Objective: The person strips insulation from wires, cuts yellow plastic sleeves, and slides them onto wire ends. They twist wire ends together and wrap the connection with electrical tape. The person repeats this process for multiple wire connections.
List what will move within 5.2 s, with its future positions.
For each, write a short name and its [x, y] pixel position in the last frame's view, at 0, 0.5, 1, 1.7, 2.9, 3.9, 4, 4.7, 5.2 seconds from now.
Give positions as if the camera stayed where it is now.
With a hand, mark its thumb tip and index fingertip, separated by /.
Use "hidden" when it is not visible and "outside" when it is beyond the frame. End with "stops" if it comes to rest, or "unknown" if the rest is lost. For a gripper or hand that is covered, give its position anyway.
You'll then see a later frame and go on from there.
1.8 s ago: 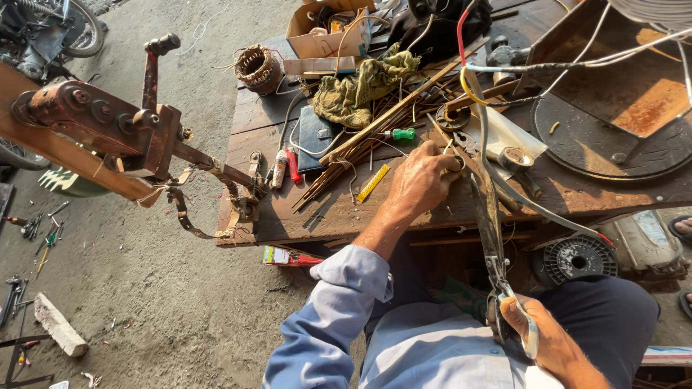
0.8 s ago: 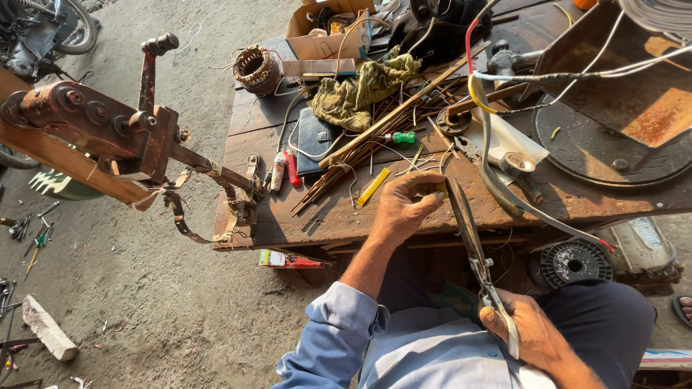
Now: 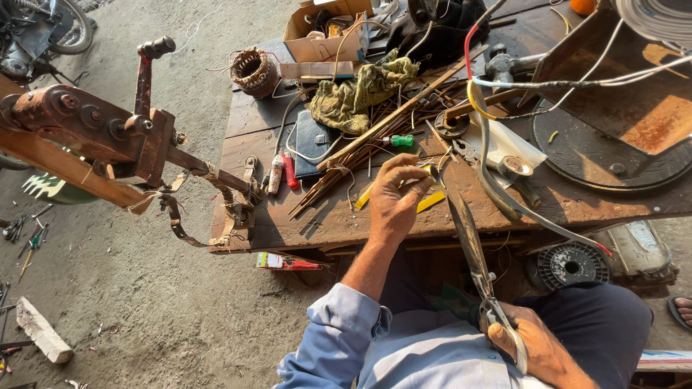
large metal scissors: [480, 276] [483, 266] [504, 256] [473, 282] [504, 254] [481, 266] [478, 267] [469, 261] [477, 246]
black tape strip with yellow backing: [431, 171] [447, 179] [443, 213] [431, 193] [449, 199] [434, 160] [437, 165] [430, 183] [421, 170]
grey cable with red, yellow and blue leads: [479, 102] [479, 102] [509, 99] [482, 106] stops
left hand: [430, 182]/[427, 175] [426, 183]/[425, 182] [413, 205]/[411, 203] [409, 197]/[411, 177] [411, 203]/[403, 198] [423, 173]/[432, 181] [426, 174]/[434, 182] [426, 187]/[428, 143] [414, 174]/[408, 134]
right hand: [489, 319]/[493, 331] [502, 310]/[485, 326] [502, 291]/[486, 306] [501, 331]/[488, 341] [496, 291]/[510, 309] [491, 311]/[500, 324] [488, 313]/[497, 325] [480, 301]/[493, 317] [483, 282]/[491, 304]

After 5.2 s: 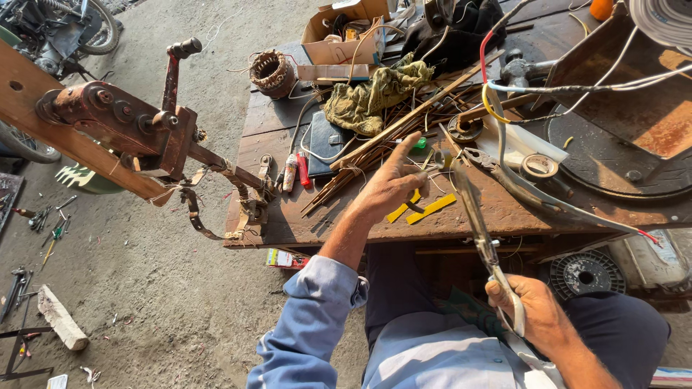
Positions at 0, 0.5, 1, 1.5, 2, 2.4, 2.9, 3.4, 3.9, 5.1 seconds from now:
large metal scissors: [487, 251] [611, 236] [641, 173] stops
black tape strip with yellow backing: [432, 173] [439, 217] [485, 241] [513, 268] [520, 287] [523, 293] [527, 295] [525, 288] [530, 290] [532, 295]
left hand: [425, 177]/[420, 137] [429, 214]/[447, 193] [476, 238]/[479, 229] [507, 271]/[507, 250] [513, 287]/[517, 290] [517, 295]/[522, 298] [519, 295]/[524, 298] [522, 295]/[518, 298] [522, 298]/[523, 297] [526, 299]/[525, 301]
right hand: [492, 287]/[500, 310] [586, 293]/[609, 294] [564, 247]/[582, 226] [528, 273]/[524, 263] [534, 290]/[521, 283] [537, 299]/[528, 287] [542, 303]/[535, 293] [535, 297]/[529, 286] [537, 299]/[540, 288] [539, 300]/[547, 291]

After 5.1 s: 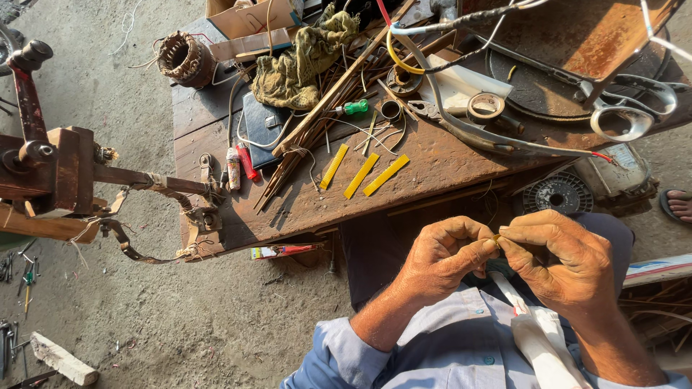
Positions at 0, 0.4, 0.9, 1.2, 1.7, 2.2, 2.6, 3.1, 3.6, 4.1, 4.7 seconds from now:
black tape strip with yellow backing: [496, 239] [499, 243] [494, 242] [488, 241] [484, 241] [482, 238] [482, 234] [480, 240] [484, 242] [483, 240] [486, 245]
left hand: [491, 244]/[492, 245] [493, 248]/[495, 248] [491, 248]/[491, 247] [486, 248]/[485, 250] [477, 248]/[476, 246] [474, 237]/[477, 238] [474, 239]/[476, 242] [478, 246]/[471, 240] [489, 251]/[473, 243] [483, 246]/[474, 239] [475, 244]/[473, 244]
right hand: [503, 244]/[510, 233] [505, 250]/[513, 233] [498, 252]/[508, 235] [495, 252]/[501, 235] [487, 248]/[496, 235] [490, 249]/[494, 233] [488, 255]/[489, 233] [492, 250]/[494, 239] [494, 249]/[493, 242] [494, 250]/[489, 243] [505, 246]/[491, 244]

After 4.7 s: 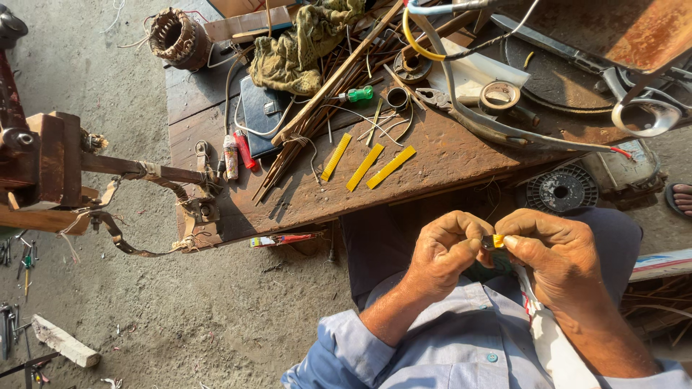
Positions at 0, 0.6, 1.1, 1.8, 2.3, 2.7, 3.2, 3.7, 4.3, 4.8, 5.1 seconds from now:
black tape strip with yellow backing: [493, 241] [500, 215] [617, 206] [524, 106] [532, 77] [476, 35] [474, 52] [474, 103] [519, 25] [459, 28] [462, 44]
grey cable with red, yellow and blue leads: [437, 41] [437, 41] [437, 41] [437, 41] [426, 61] [423, 65] [430, 73] [435, 81] [478, 51] [414, 57] [420, 58]
left hand: [482, 239]/[480, 240] [470, 219]/[466, 216] [447, 195]/[444, 187] [470, 158]/[455, 86] [472, 68]/outside [454, 67]/outside [457, 78]/[460, 43] [439, 82]/[447, 42] [459, 79]/[465, 20] [417, 46]/[438, 6] [424, 63]/[452, 27]
right hand: [512, 242]/[498, 239] [535, 216]/[542, 210] [599, 193]/[621, 171] [534, 128]/[534, 116] [540, 88]/[544, 61] [490, 52]/[476, 58] [491, 76]/[481, 61] [490, 164]/[488, 136] outside [465, 103]/outside [473, 97]/outside

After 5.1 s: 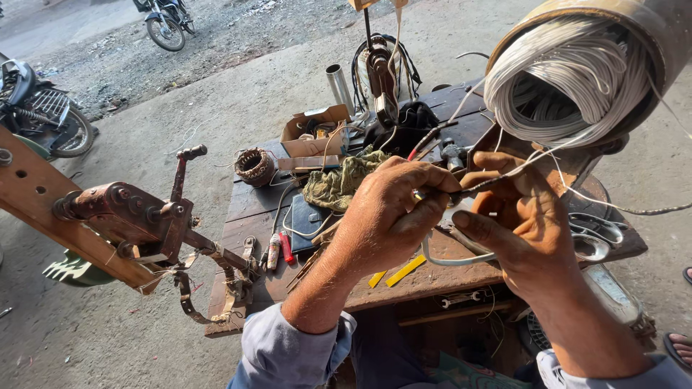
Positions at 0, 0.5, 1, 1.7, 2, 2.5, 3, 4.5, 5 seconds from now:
black tape strip with yellow backing: [457, 197] [459, 201] [463, 213] [460, 160] [487, 186] [471, 200] [475, 214] [484, 208] [463, 170]
grey cable with red, yellow and blue leads: [432, 201] [432, 202] [434, 205] [445, 190] [442, 208] [436, 205] [433, 207] [440, 208] [453, 198]
left hand: [439, 203]/[452, 188] [437, 202]/[453, 187] [447, 203]/[456, 188] [451, 209]/[457, 183] [460, 206]/[464, 185] [460, 206]/[467, 188] [449, 199]/[445, 191] [459, 203]/[459, 180] [460, 206]/[467, 181]
right hand: [465, 223]/[479, 164] [468, 227]/[484, 155] [468, 247]/[457, 226] [484, 174]/[477, 153] [512, 199]/[503, 180] [475, 229]/[474, 169] [501, 242]/[495, 228] [504, 242]/[490, 225] [486, 183]/[473, 172]

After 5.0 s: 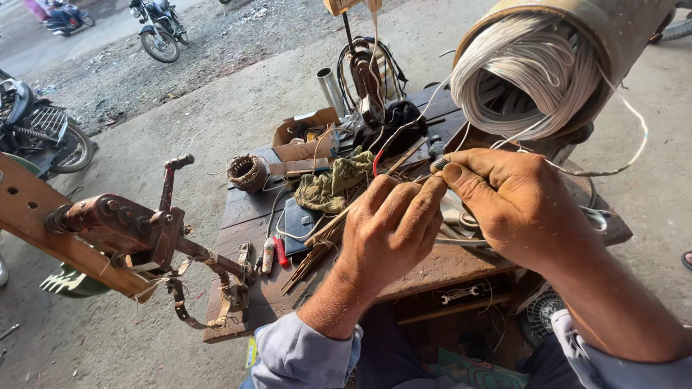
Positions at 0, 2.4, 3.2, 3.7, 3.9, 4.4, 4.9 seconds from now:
black tape strip with yellow backing: [439, 166] hidden [449, 159] [457, 199] [474, 206] [453, 158] [457, 196]
grey cable with red, yellow and blue leads: [432, 194] [444, 182] [444, 198] [426, 206] [419, 205] [449, 196] [428, 206]
left hand: [436, 201]/[439, 177] [457, 194]/[462, 161] [450, 209]/[450, 172] [451, 203]/[455, 185] [445, 195]/[439, 184] [448, 205]/[454, 174] [455, 202]/[461, 176]
right hand: [461, 178]/[450, 168] [460, 206]/[456, 199] [480, 174]/[463, 161] [466, 215]/[450, 203] [493, 234]/[481, 221] [491, 179]/[473, 169] [466, 216]/[453, 206]

